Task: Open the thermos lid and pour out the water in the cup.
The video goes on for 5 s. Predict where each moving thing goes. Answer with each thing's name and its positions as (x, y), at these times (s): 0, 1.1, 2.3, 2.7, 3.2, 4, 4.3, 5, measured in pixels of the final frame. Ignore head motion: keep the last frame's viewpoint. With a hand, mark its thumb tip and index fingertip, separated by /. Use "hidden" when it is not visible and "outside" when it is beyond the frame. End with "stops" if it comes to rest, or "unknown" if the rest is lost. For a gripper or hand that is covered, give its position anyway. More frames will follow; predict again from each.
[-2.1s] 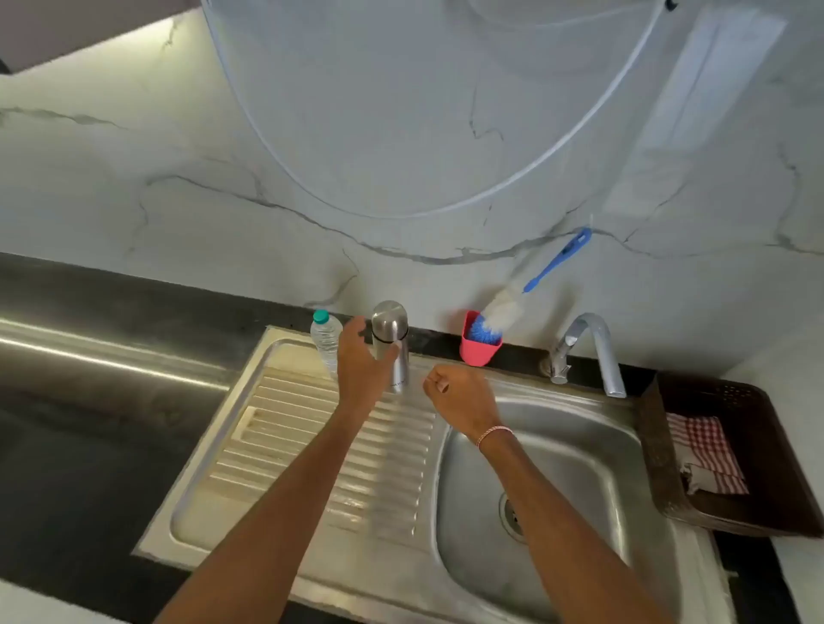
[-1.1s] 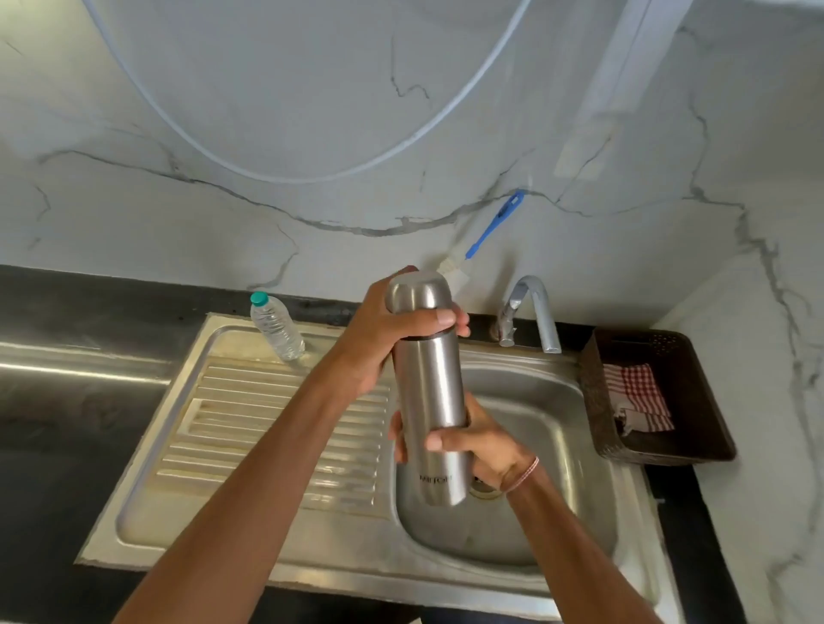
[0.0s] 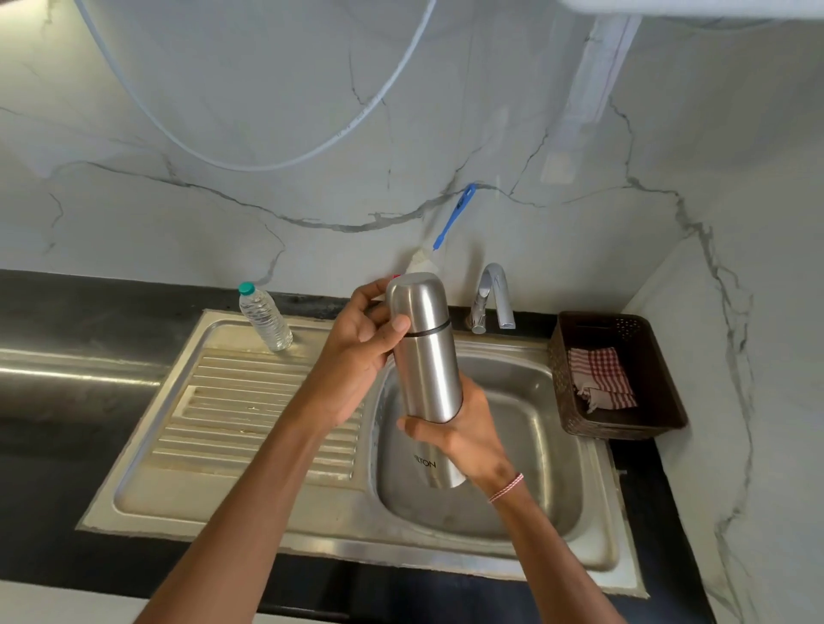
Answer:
stainless steel thermos body: (433, 403) (424, 410) (410, 416) (406, 419) (414, 416) (411, 437) (422, 436) (439, 452)
steel cup lid with black lining: (417, 302) (407, 321) (290, 414) (315, 409) stops
black thermos stopper: hidden hidden (396, 343) (396, 351) (406, 352) (397, 362) (404, 360) (421, 369)
left hand: (409, 325)/(403, 291) (445, 341)/(393, 285) (314, 430)/(287, 390) (325, 425)/(314, 391) (346, 408)/(317, 377) (434, 358)/(399, 343) (441, 340)/(419, 342) (444, 327)/(446, 361)
right hand: (400, 423)/(421, 378) (376, 391)/(416, 346) (372, 404)/(409, 373) (370, 407)/(405, 374) (380, 405)/(413, 375) (373, 436)/(402, 394) (383, 432)/(413, 392) (404, 445)/(412, 394)

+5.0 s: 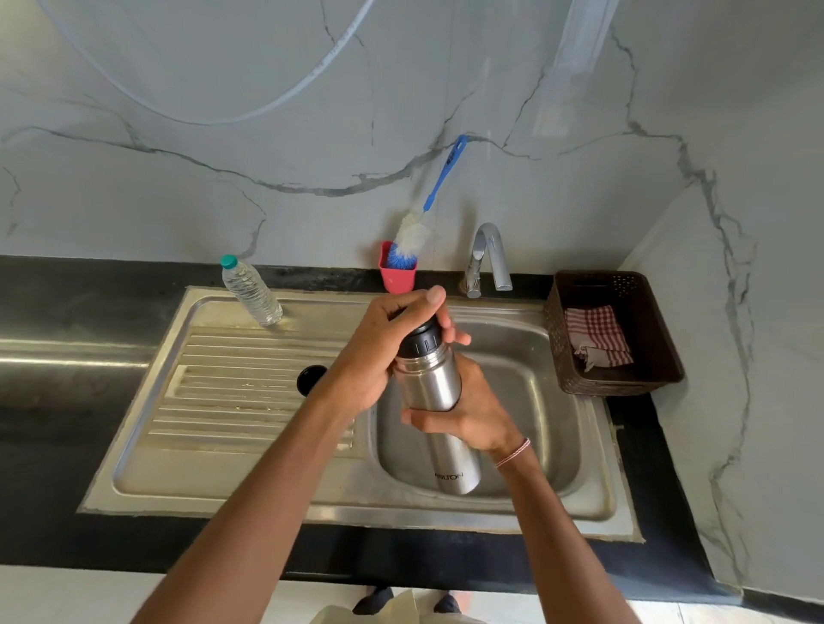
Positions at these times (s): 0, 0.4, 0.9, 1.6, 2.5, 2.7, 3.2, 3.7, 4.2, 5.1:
stainless steel thermos body: (439, 418) (450, 401) (449, 398) (447, 387) (409, 384) (404, 384) (406, 383) (431, 404) (441, 429) (449, 434)
black thermos stopper: (417, 335) (436, 316) (428, 323) (413, 300) (280, 410) (288, 419) (300, 417) stops
left hand: (440, 289)/(444, 325) (435, 292)/(452, 287) (478, 344)/(437, 305) (442, 314)/(419, 295) (302, 432)/(280, 399) (306, 438)/(285, 409) (320, 436)/(294, 405) (314, 453)/(271, 427) (317, 464)/(282, 432) (317, 465)/(284, 433)
right hand: (404, 413)/(408, 361) (411, 386)/(436, 348) (412, 387)/(444, 350) (409, 377)/(442, 348) (374, 382)/(404, 347) (369, 385)/(399, 353) (372, 386)/(403, 352) (397, 412)/(423, 371) (425, 450)/(433, 401) (430, 457)/(434, 407)

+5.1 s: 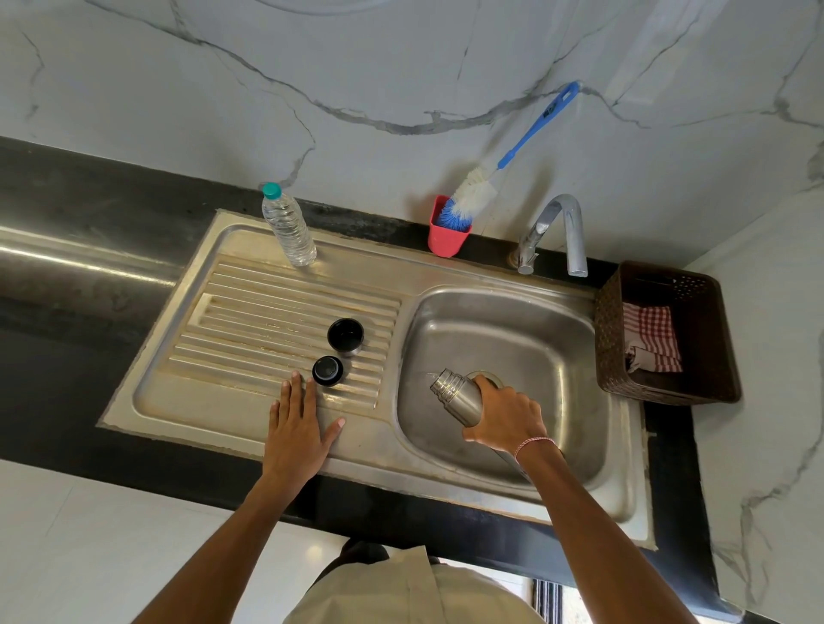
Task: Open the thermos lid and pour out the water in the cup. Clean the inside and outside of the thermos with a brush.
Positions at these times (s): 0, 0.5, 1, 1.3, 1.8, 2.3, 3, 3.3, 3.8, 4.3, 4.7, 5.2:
stainless steel thermos body: (482, 414) (491, 420) (495, 421) (497, 419) (499, 418) (503, 414) (503, 379) (507, 364) (518, 337) (511, 368) (447, 365) (411, 289)
left hand: (340, 420)/(307, 381) (340, 420)/(307, 381) (340, 420)/(308, 381) (340, 420)/(307, 381) (339, 420)/(307, 381) (340, 420)/(307, 381) (340, 421)/(308, 382) (341, 420)/(309, 382) (340, 420)/(308, 382) (338, 422)/(301, 380) (410, 391)/(392, 341) (441, 299)/(411, 260)
right hand: (459, 434)/(469, 384) (469, 434)/(478, 381) (468, 435)/(477, 384) (465, 435)/(474, 383) (465, 433)/(472, 384) (470, 433)/(473, 382) (480, 396)/(461, 358) (482, 390)/(468, 354) (489, 374)/(481, 338) (474, 394)/(460, 343) (419, 373)/(443, 324) (476, 215)/(479, 205)

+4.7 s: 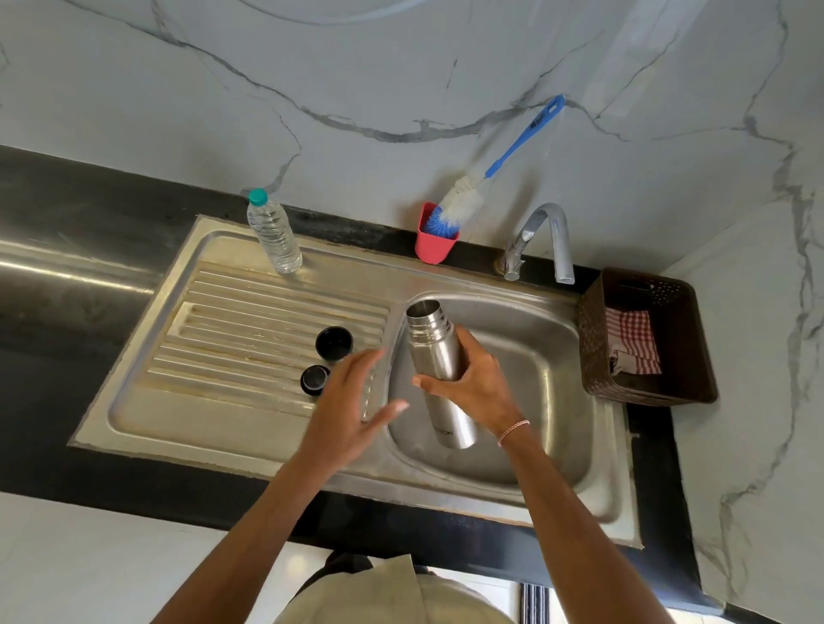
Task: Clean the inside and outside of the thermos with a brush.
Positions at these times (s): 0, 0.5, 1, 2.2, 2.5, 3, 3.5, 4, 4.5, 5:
stainless steel thermos body: (440, 373) (403, 297) (393, 297) (376, 299) (382, 291) (382, 267) (392, 279) (413, 292) (443, 302) (440, 307)
blue and white bottle brush: (485, 178) (485, 178) (485, 175) (490, 165) (536, 159) (579, 233) (614, 259) (577, 260) (524, 314) (521, 334)
left hand: (404, 400)/(384, 350) (434, 308)/(403, 269) (424, 306)/(395, 271) (411, 304)/(376, 265) (416, 293)/(384, 259) (412, 278)/(392, 237) (421, 304)/(425, 252) (438, 324)/(455, 276) (473, 336)/(484, 286) (468, 346)/(482, 295)
right hand: (412, 382)/(435, 332) (468, 224)/(469, 215) (502, 165)/(507, 158) (501, 151)/(512, 135) (544, 144)/(580, 134) (619, 255)/(621, 259) (692, 269)/(699, 258) (624, 239)/(619, 238) (547, 314)/(550, 328) (554, 325)/(557, 351)

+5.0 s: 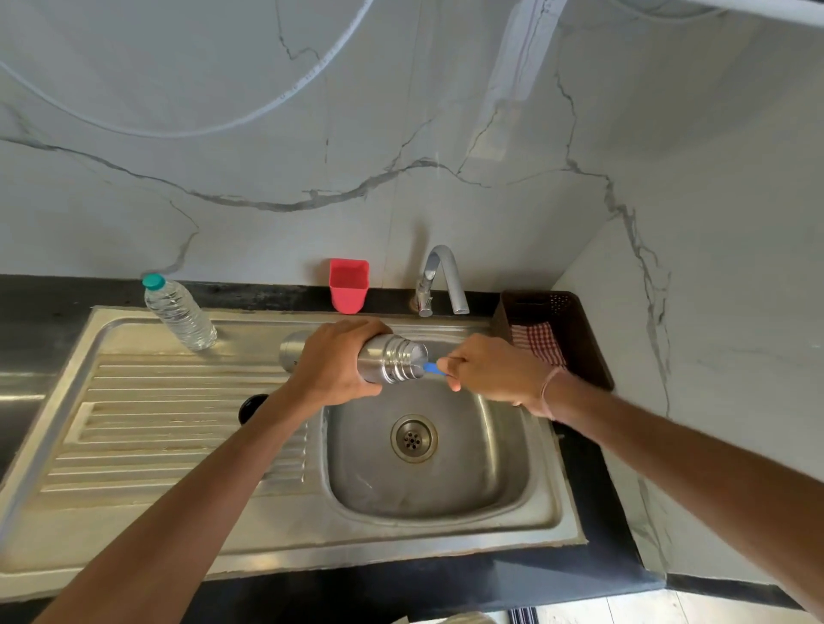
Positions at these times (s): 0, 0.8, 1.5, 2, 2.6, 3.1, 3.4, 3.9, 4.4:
stainless steel thermos body: (350, 356) (340, 360) (323, 376) (320, 371) (328, 356) (314, 368) (306, 366) (308, 369) (302, 373)
blue and white bottle brush: (426, 368) (417, 354) (416, 383) (424, 379) (416, 369) (403, 372) (409, 377) (428, 376) (406, 385)
left hand: (384, 388)/(387, 338) (375, 382)/(377, 331) (356, 407)/(363, 359) (350, 403)/(362, 352) (362, 385)/(369, 335) (349, 398)/(358, 350) (341, 397)/(351, 347) (340, 401)/(347, 351) (338, 403)/(345, 357)
right hand: (448, 355)/(457, 378) (467, 360)/(459, 346) (438, 368)/(447, 396) (462, 370)/(472, 389) (449, 367)/(468, 393) (457, 365)/(455, 368) (441, 371)/(452, 389) (462, 371)/(470, 389) (452, 384)/(453, 411)

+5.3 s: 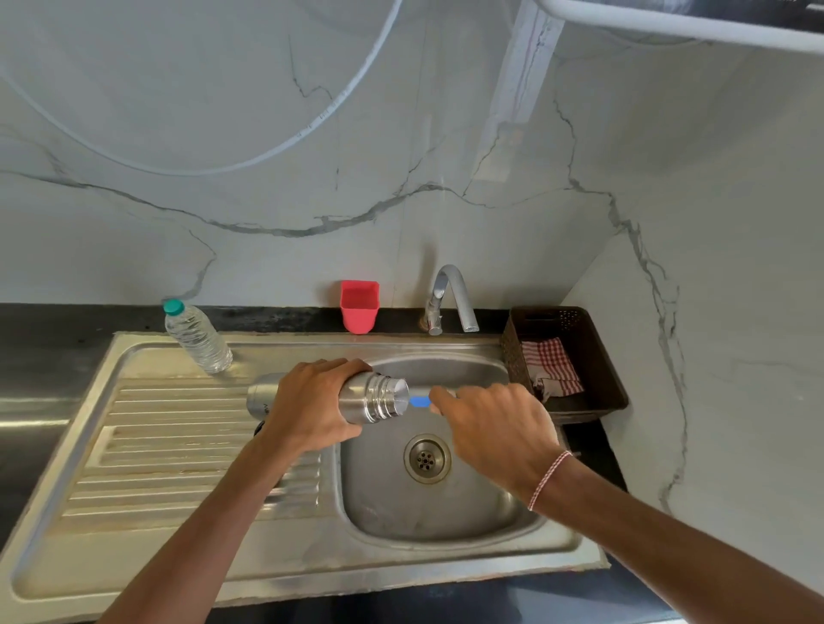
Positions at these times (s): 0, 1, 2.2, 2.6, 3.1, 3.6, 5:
stainless steel thermos body: (326, 398) (327, 390) (305, 396) (331, 400) (313, 398) (316, 392) (306, 405)
left hand: (360, 429)/(368, 382) (361, 420)/(366, 366) (345, 426)/(351, 376) (363, 435)/(372, 387) (352, 431)/(356, 382) (352, 426)/(357, 376) (345, 435)/(348, 388)
right hand: (455, 419)/(447, 410) (432, 395)/(439, 398) (487, 391)/(482, 387) (447, 407)/(463, 435) (453, 391)/(466, 409) (459, 394)/(460, 423) (462, 422)/(453, 412)

